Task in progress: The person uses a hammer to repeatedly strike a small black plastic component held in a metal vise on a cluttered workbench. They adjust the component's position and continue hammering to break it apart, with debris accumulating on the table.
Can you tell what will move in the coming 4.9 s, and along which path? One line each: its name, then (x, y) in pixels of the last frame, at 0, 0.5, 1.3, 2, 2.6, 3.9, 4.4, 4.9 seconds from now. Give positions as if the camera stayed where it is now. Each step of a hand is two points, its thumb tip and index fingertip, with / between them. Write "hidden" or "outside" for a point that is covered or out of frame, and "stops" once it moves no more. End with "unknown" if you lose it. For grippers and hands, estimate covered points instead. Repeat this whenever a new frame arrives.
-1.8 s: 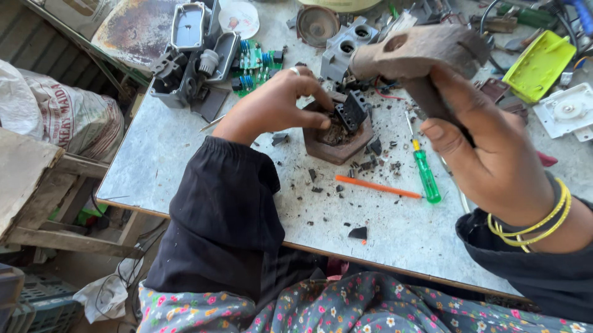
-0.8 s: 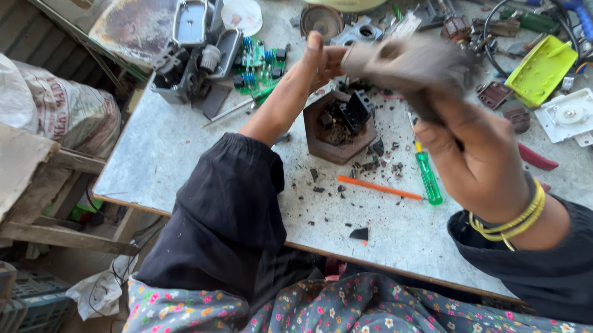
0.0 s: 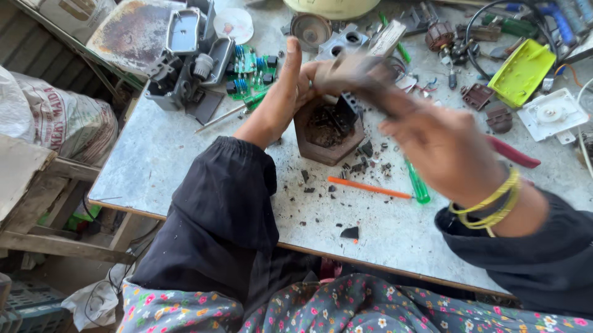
claw hammer: (378, 94) (357, 110) (418, 75) (385, 88) (363, 122) (426, 122) stops
small black plastic component: (345, 111) (345, 111) (345, 111) (345, 111) hidden (382, 99) hidden hidden
left hand: (291, 42)/(347, 64) (303, 50)/(342, 67) (318, 126)/(321, 109) (319, 99)/(324, 94) (304, 62)/(339, 73) (350, 113)/(353, 101) (316, 109)/(338, 102) (323, 116)/(324, 102)
right hand: (387, 128)/(384, 99) (367, 144)/(363, 99) (416, 121)/(425, 79) (393, 125)/(390, 77) (370, 143)/(353, 104) (362, 147)/(378, 120) (364, 145)/(360, 129) (362, 146)/(357, 131)

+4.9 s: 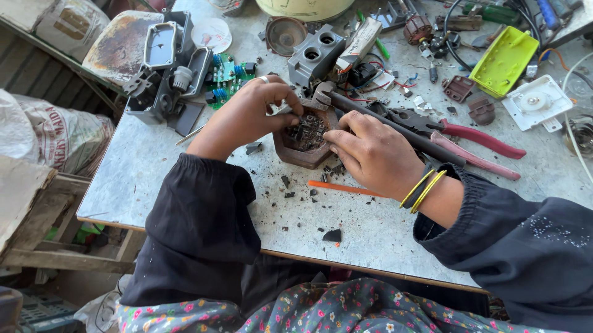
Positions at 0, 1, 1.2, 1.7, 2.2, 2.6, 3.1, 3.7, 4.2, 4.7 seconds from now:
tiny metal contact piece: (298, 117) (305, 107) (307, 114) (328, 141) (329, 139) (332, 141) (328, 142) (330, 137) (331, 134) (328, 141)
left hand: (296, 124)/(295, 111) (300, 108)/(301, 102) (302, 112)/(307, 107) (318, 144)/(325, 137) (321, 144)/(328, 130) (323, 145)/(328, 132) (325, 144)/(327, 132) (323, 143)/(324, 130) (324, 141)/(326, 130) (323, 147)/(323, 134)
right hand: (336, 152)/(329, 137) (336, 153)/(327, 136) (334, 152)/(323, 118) (333, 149)/(332, 136) (335, 145)/(342, 136) (336, 146)/(342, 135) (335, 147)/(340, 136) (334, 142)/(334, 136) (333, 142)/(333, 129) (331, 147)/(333, 139)

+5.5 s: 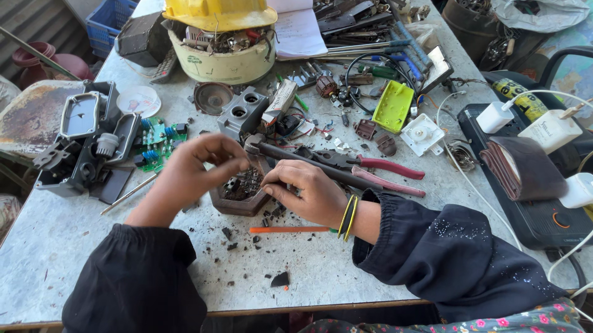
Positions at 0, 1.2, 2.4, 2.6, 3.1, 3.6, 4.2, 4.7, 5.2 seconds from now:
claw hammer: (315, 166) (292, 128) (249, 183) (256, 154) (262, 159) (270, 144) (276, 133) (272, 131) (270, 144)
left hand: (244, 167)/(243, 161) (186, 116)/(217, 114) (184, 113)/(237, 125) (186, 118)/(238, 127) (187, 121)/(239, 128) (193, 123)/(237, 130) (229, 178)/(233, 156) (224, 167)/(230, 162) (220, 147)/(228, 137)
right hand: (268, 193)/(268, 185) (297, 150)/(292, 124) (274, 198)/(251, 180) (280, 186)/(260, 153) (281, 192)/(269, 172) (276, 166)/(263, 141) (287, 155)/(279, 120) (285, 155)/(275, 117) (283, 167)/(272, 130)

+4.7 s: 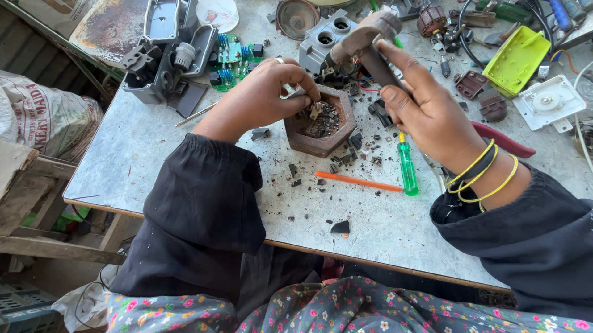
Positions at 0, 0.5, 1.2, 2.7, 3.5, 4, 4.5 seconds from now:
claw hammer: (375, 63) (375, 78) (352, 96) (396, 59) (380, 72) (372, 98) (402, 115)
small black plastic component: (316, 109) (315, 102) (315, 102) (315, 102) (321, 104) (334, 98) (358, 107)
left hand: (306, 102)/(313, 96) (306, 76)/(315, 67) (299, 52)/(312, 56) (299, 51)/(310, 35) (318, 117)/(326, 95) (326, 112)/(338, 83) (347, 124)/(351, 100)
right hand: (383, 96)/(380, 47) (382, 109)/(380, 60) (368, 113)/(363, 84) (392, 93)/(394, 35) (389, 100)/(388, 52) (379, 118)/(367, 82) (351, 137)/(368, 99)

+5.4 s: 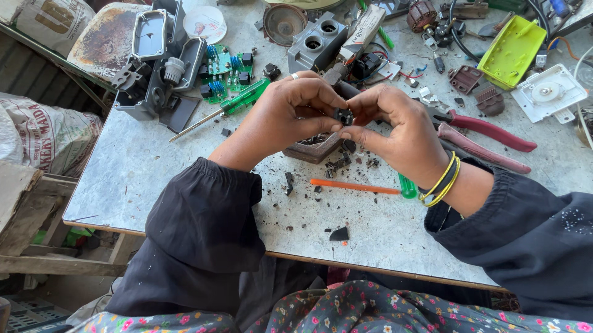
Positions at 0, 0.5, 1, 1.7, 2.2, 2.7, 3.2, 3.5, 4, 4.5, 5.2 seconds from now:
claw hammer: (389, 117) (389, 117) (381, 101) (383, 67) (349, 108) (349, 102) (348, 101) (354, 113) (345, 112) (370, 84) (355, 95)
small black plastic component: (344, 117) (340, 113) (311, 113) (320, 115) stops
left hand: (339, 128)/(341, 107) (337, 124)/(341, 102) (303, 126)/(307, 107) (279, 60)/(318, 50) (284, 60)/(323, 52) (281, 58)/(321, 47) (286, 60)/(325, 51) (286, 63)/(325, 54) (286, 61)/(324, 55) (278, 60)/(322, 57) (278, 65)/(320, 57)
right hand: (345, 134)/(353, 108) (350, 127)/(352, 103) (366, 113)/(364, 83) (374, 107)/(369, 59) (360, 126)/(350, 103) (359, 126)/(353, 85) (356, 131)/(351, 90) (359, 135)/(354, 99) (356, 137)/(347, 98) (366, 116)/(361, 74) (369, 124)/(361, 83)

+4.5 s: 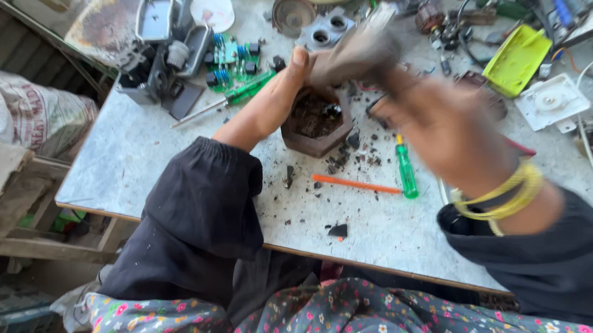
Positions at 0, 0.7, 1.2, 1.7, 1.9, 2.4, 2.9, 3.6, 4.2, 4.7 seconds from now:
claw hammer: (389, 79) (372, 90) (377, 75) (403, 102) (415, 117) (415, 117) (415, 117) (393, 103) (400, 75) (346, 121)
small black plastic component: (332, 111) (332, 111) (332, 111) (335, 104) (345, 98) (354, 112) (355, 109) (326, 104) (308, 118) hidden
left hand: (298, 48)/(338, 51) (298, 53)/(337, 50) (324, 71)/(331, 54) (335, 115)/(335, 94) (340, 113)/(339, 90) (349, 124)/(353, 103) (345, 121)/(348, 100) (326, 103)/(322, 92) (317, 95)/(329, 74) (302, 42)/(348, 68)
right hand: (382, 112)/(381, 68) (383, 121)/(378, 78) (382, 112)/(388, 61) (390, 104)/(367, 78) (360, 122)/(368, 97) (360, 125)/(366, 109) (358, 126)/(364, 106) (382, 108)/(375, 70) (393, 105)/(401, 54) (349, 142)/(339, 104)

